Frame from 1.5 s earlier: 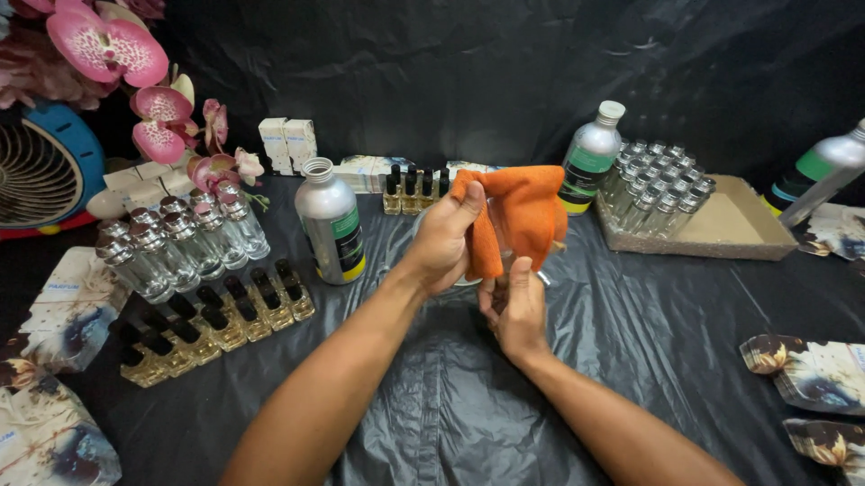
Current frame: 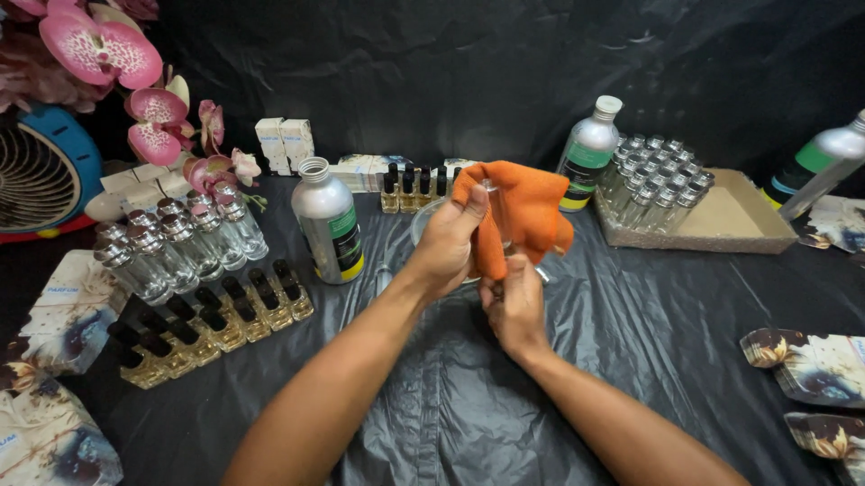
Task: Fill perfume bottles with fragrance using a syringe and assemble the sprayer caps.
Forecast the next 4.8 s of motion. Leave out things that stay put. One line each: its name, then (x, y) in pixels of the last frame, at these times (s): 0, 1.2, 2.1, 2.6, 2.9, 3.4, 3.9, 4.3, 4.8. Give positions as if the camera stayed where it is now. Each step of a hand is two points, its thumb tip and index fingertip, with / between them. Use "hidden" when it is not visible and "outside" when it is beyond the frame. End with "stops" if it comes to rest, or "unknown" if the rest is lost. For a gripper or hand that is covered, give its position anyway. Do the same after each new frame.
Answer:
orange cloth: (524, 213) (530, 219) (478, 226) (486, 248) (499, 270) (497, 260) stops
clear glass perfume bottle: (499, 220) (505, 212) (489, 197) (486, 209) (484, 217) (489, 204) (482, 203) (483, 205) (477, 200)
left hand: (483, 179)/(502, 181) (495, 209)/(508, 197) (477, 194)/(489, 165) (485, 205)/(488, 186) (470, 192)/(502, 195) (475, 183)/(510, 187) (460, 174)/(503, 174) (457, 170)/(508, 173) (456, 159)/(499, 174)
right hand: (518, 253)/(488, 285) (511, 252)/(491, 277) (485, 208)/(518, 224) (484, 192)/(492, 186) (481, 207)/(493, 195) (485, 189)/(498, 173) (476, 204)/(479, 176) (477, 208)/(469, 171) (471, 205)/(476, 141)

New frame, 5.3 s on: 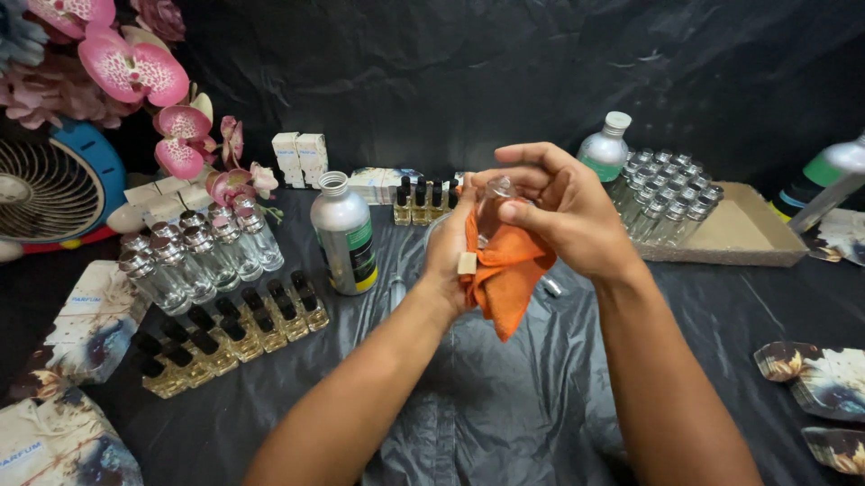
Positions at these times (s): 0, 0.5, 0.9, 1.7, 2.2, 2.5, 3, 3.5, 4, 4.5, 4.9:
orange cloth: (510, 271) (506, 270) (498, 268) (496, 263) (531, 258) (530, 321) (487, 347) (478, 351) stops
clear glass perfume bottle: (493, 211) (489, 207) (485, 204) (487, 199) (548, 161) (571, 152) (559, 157) (500, 199) (481, 189) (485, 200) (479, 207)
silver sprayer pump with tube: (551, 286) (551, 286) (551, 286) (551, 286) (551, 286) (551, 286) (551, 286) (551, 286) (551, 286) (560, 238) (569, 190)
left hand: (465, 179)/(504, 186) (464, 170)/(502, 187) (454, 174)/(495, 189) (447, 174)/(485, 199) (500, 199)/(522, 201) (493, 282)/(514, 272) (458, 303)/(442, 309) (515, 241)/(495, 191) (502, 225)/(480, 195) (498, 229)/(483, 200) (489, 226)/(477, 201)
right hand: (490, 215)/(493, 152) (484, 211)/(493, 150) (472, 219)/(485, 148) (474, 216)/(497, 142) (547, 156)/(597, 102) (571, 146)/(627, 104) (555, 154)/(606, 112) (493, 206)/(522, 143) (557, 260)/(554, 243) (561, 271)/(562, 262) (594, 181)/(575, 177)

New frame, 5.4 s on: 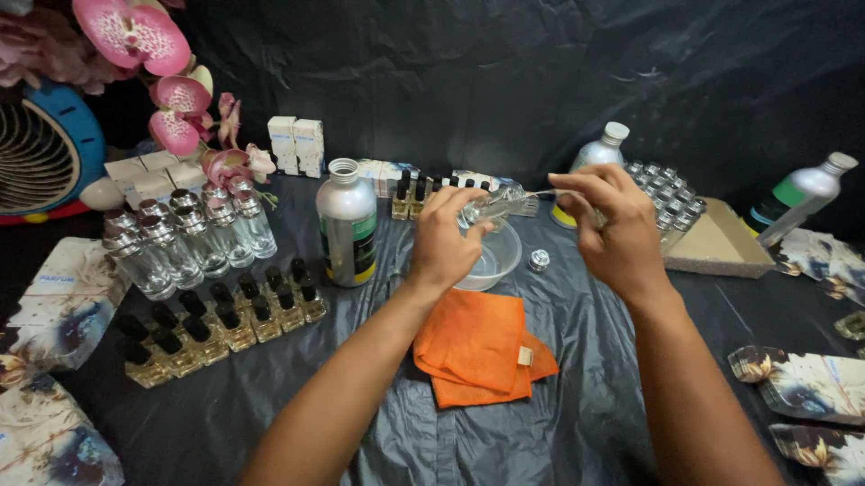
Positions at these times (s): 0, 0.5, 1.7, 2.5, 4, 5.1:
clear glass perfume bottle: (491, 205) (494, 201) (494, 206) (483, 198) (502, 191) (570, 206)
silver sprayer pump with tube: (565, 192) (541, 190) (540, 194) (521, 174) hidden hidden
shiny silver bottle cap: (539, 259) (539, 259) (539, 259) (542, 258) (518, 156) (584, 179)
left hand: (491, 226)/(488, 197) (492, 221)/(492, 190) (497, 224)/(495, 194) (491, 221)/(479, 193) (511, 224)/(493, 197) (588, 248)/(557, 219)
right hand: (565, 193)/(551, 176) (539, 190)/(528, 183) (528, 196)/(532, 188) (536, 269)/(528, 257) (525, 203)/(544, 130) (583, 221)/(589, 159)

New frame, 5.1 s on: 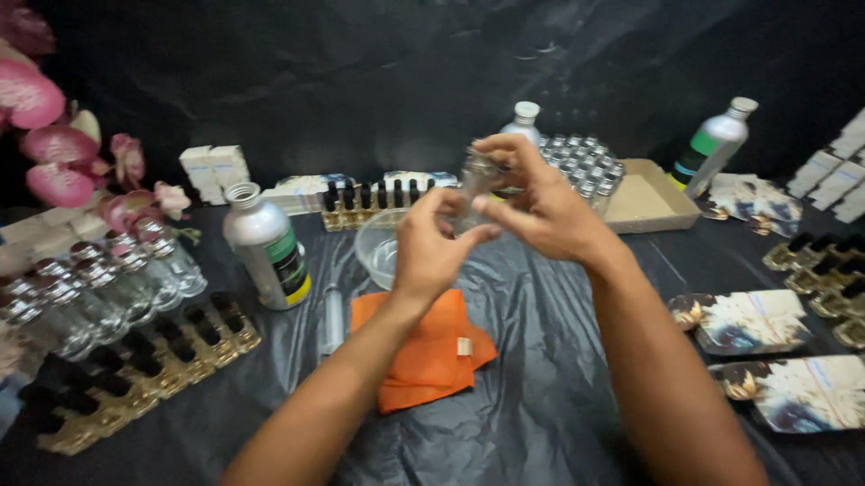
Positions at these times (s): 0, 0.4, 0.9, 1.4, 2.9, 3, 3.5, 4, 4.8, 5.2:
clear glass perfume bottle: (473, 193) (637, 177) (638, 189) (616, 197) hidden hidden hidden hidden hidden (609, 205)
shiny silver bottle cap: (481, 165) (657, 146) (653, 170) (622, 182) hidden hidden hidden hidden hidden (619, 186)
clear glass perfume bottle: (47, 337) hidden hidden hidden hidden hidden (50, 333) (32, 336) (298, 238) (400, 214)
shiny silver bottle cap: (16, 312) hidden hidden hidden hidden hidden (12, 315) outside (323, 212) (427, 193)
left hand: (502, 230)/(470, 206) (616, 229)/(606, 192) (614, 193)/(626, 175) (605, 185)/(617, 177) (36, 293)/(15, 294) (2, 322)/outside (70, 342)/(5, 327) (42, 323)/outside (331, 250)/(313, 219) (431, 228)/(407, 211)
right hand: (481, 206)/(476, 145) (639, 176)/(661, 127) (636, 190)/(651, 157) (622, 201)/(633, 169) (94, 301)/(86, 297) (53, 316)/(48, 312) (2, 338)/outside (12, 322)/(8, 316) (301, 230)/(294, 206) (403, 204)/(415, 186)

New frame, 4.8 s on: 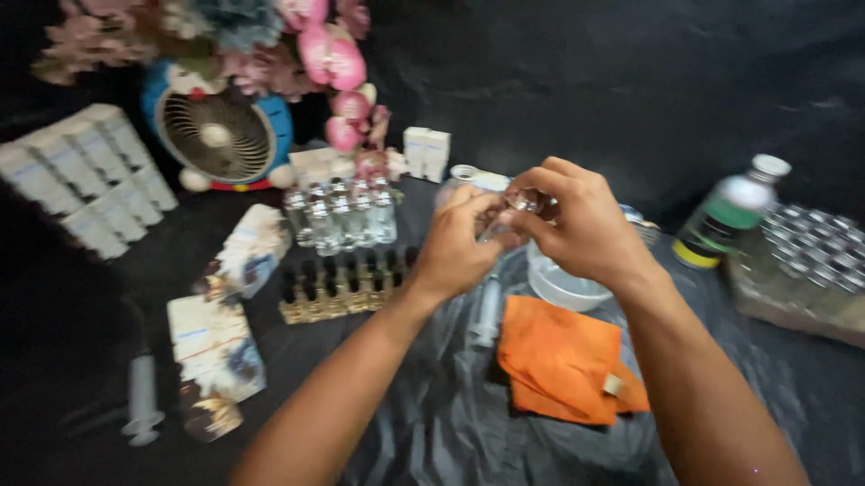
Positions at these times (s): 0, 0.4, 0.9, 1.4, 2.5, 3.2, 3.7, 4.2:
clear glass perfume bottle: (497, 220) (591, 226) (591, 232) (585, 225) (596, 237) (596, 234) (593, 231) (589, 224)
shiny silver bottle cap: (532, 204) (636, 213) (681, 215) (656, 285) hidden (665, 295) stops
silver sprayer pump with tube: hidden hidden (614, 218) (606, 209) (618, 226) (659, 208) (680, 207) (689, 256)
left hand: (521, 240)/(513, 208) (617, 248)/(598, 226) (616, 250)/(592, 223) (610, 245)/(591, 221) (623, 254)/(616, 231) (613, 252)/(606, 224) (610, 251)/(602, 221) (606, 240)/(590, 214)
right hand: (508, 214)/(510, 192) (601, 218)/(618, 204) (656, 227)/(660, 203) (646, 302)/(645, 281) (624, 233)/(627, 229) (646, 214)/(643, 207) (671, 196)/(679, 200) (677, 252)/(691, 259)

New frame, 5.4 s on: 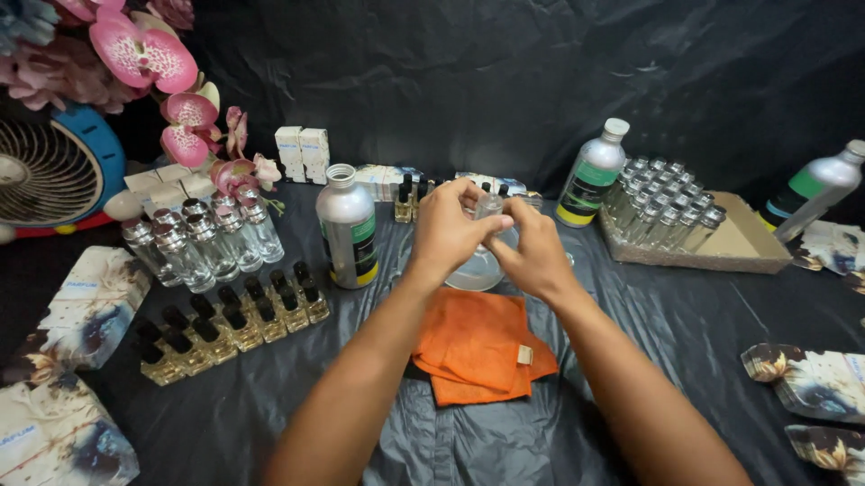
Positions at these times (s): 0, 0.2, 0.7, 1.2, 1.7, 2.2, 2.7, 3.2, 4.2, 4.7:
clear glass perfume bottle: (489, 208) (488, 213) (480, 225) (481, 223) (479, 221) (479, 220) (480, 229) stops
plastic syringe with tube: hidden (401, 328) (401, 322) (403, 308) (332, 123) (297, 77) (316, 105) (313, 120) (294, 77) (257, 48)
left hand: (507, 224)/(486, 201) (483, 221)/(464, 193) (384, 321)/(403, 318) (396, 302)/(406, 302) (351, 157)/(359, 125) (305, 86)/(317, 57) (321, 95)/(326, 67) (304, 80)/(329, 81) (319, 88)/(308, 50) (286, 61)/(270, 13)
right hand: (484, 234)/(494, 216) (475, 232)/(494, 222) (469, 241)/(486, 229) (470, 241)/(489, 227) (467, 237)/(488, 225) (465, 236)/(488, 233) (467, 244)/(488, 234) (468, 251)/(490, 233) (466, 253)/(488, 241) (467, 254)/(488, 245)

